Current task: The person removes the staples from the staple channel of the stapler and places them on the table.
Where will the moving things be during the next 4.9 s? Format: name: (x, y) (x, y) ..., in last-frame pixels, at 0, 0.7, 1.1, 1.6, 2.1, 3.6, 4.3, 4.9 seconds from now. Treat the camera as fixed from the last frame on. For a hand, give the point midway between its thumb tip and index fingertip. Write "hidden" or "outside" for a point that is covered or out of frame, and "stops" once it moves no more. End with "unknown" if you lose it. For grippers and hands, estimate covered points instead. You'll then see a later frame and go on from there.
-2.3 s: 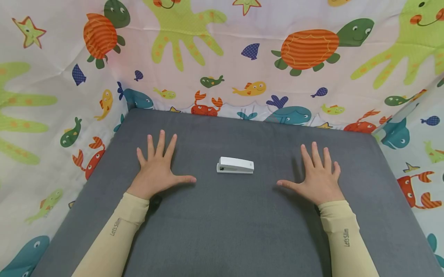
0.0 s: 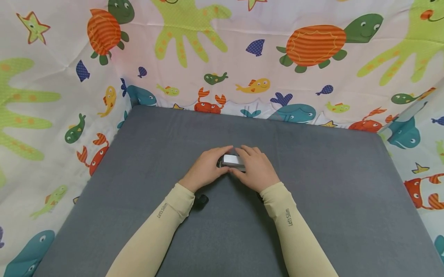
white stapler: (236, 162) (235, 161) (234, 161) (233, 162) (235, 161) (244, 164) (250, 165) (252, 164)
right hand: (235, 159) (235, 161) (235, 161) (235, 161) (236, 160) (254, 157) (266, 158) (274, 158)

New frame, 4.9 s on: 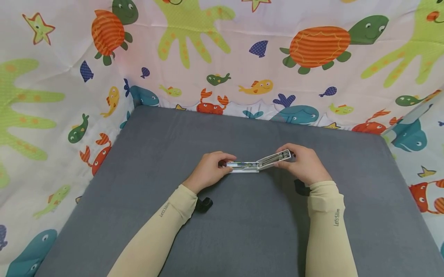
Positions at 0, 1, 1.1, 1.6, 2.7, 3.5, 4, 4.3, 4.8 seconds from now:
right hand: (277, 159) (279, 158) (276, 153) (240, 163) (237, 164) stops

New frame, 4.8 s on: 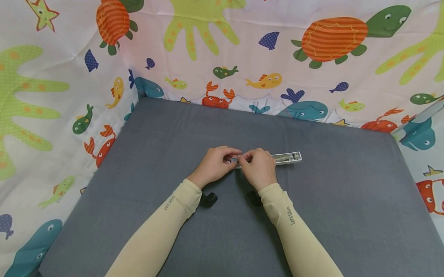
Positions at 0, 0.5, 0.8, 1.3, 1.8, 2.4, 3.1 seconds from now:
strip of silver staples: (234, 158) (236, 159) (237, 158) (239, 158) (240, 158) (259, 157) (294, 166)
right hand: (241, 159) (243, 158) (244, 158) (246, 157) (247, 156) (266, 156) (303, 164)

